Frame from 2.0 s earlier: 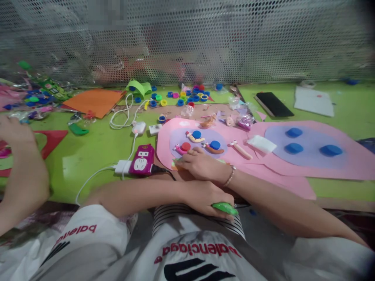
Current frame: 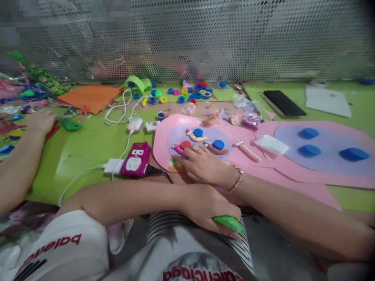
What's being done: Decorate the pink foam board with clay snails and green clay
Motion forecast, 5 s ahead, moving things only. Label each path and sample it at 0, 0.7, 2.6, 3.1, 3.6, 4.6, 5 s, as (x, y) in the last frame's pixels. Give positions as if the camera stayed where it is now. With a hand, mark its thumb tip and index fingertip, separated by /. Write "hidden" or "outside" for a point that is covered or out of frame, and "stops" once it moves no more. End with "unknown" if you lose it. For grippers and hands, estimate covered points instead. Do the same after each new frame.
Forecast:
green clay in plastic bag: (229, 224) (229, 225) (134, 103) (127, 116) (120, 127) stops
left hand: (239, 248)/(230, 229) (243, 251)/(231, 228) (148, 108)/(129, 101) unknown

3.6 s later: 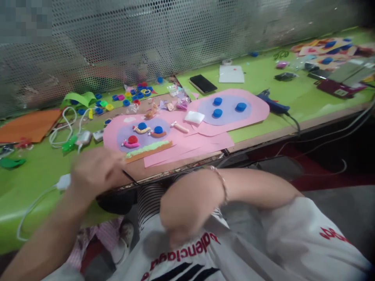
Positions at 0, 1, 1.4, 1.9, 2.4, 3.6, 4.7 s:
orange-brown clay in plastic wrap: (151, 112) (151, 112) (151, 112) (151, 112) (151, 112) (155, 102) (153, 104)
left hand: (119, 160)/(123, 156) (107, 124)/(111, 121) (122, 127)/(128, 120) (129, 128)/(129, 122) (129, 132)/(128, 125) (116, 122)/(122, 123) (122, 126)/(124, 124)

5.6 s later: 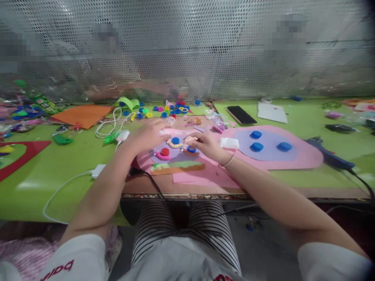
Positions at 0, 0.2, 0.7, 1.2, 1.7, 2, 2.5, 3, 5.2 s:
left hand: (170, 135)/(172, 129) (184, 151)/(178, 150) (185, 148)/(179, 155) (185, 146)/(185, 150) (190, 149)/(184, 156) (184, 133)/(188, 144) (189, 137)/(199, 151) (190, 141)/(196, 147) unknown
right hand: (186, 142)/(186, 143) (183, 150)/(186, 150) (192, 133)/(197, 144) (185, 151)/(181, 136) (187, 140)/(191, 150) (193, 138)/(186, 127) (189, 147)/(180, 140) (201, 141)/(195, 151) (190, 155)/(184, 157)

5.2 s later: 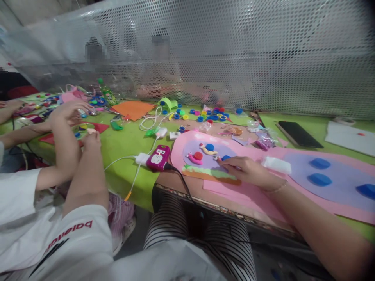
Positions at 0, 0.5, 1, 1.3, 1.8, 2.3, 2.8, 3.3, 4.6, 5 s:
green clay in plastic bag: (151, 133) (151, 133) (151, 133) (151, 133) (151, 133) (151, 133) (152, 129) (153, 126) (219, 146) (220, 150)
right hand: (226, 166)/(218, 165) (227, 166)/(218, 166) (237, 156)/(226, 152) (238, 147)/(223, 146) (230, 150)/(221, 149) (224, 157)/(219, 157) (231, 154)/(222, 154) (232, 150)/(225, 150) (225, 155)/(221, 140) (222, 158)/(218, 145)

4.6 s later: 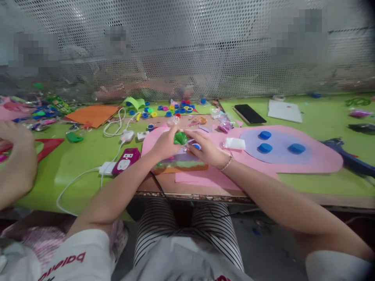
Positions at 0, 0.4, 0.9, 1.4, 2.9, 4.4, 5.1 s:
green clay in plastic bag: (180, 138) (181, 142) (183, 145) (182, 147) (177, 146) (143, 117) hidden
left hand: (178, 144)/(181, 135) (180, 149)/(183, 142) (183, 151)/(184, 146) (184, 156)/(185, 146) (188, 157)/(184, 148) (155, 123)/(149, 118) unknown
right hand: (188, 145)/(181, 132) (186, 149)/(180, 137) (186, 148)/(183, 145) (189, 143)/(189, 148) (201, 139)/(200, 144) (191, 145)/(185, 145) (188, 151)/(185, 148)

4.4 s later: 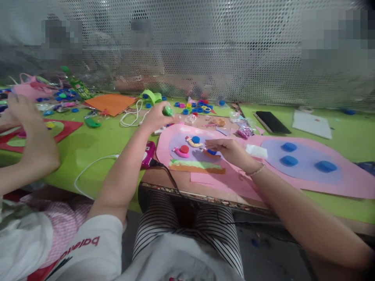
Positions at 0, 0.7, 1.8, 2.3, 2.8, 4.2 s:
green clay in plastic bag: (168, 111) hidden (176, 118) stops
right hand: (211, 146)/(204, 145) (208, 152)/(204, 148) (187, 152)/(186, 151) (183, 158)/(181, 159) (183, 159)/(179, 161) (190, 162)/(181, 157)

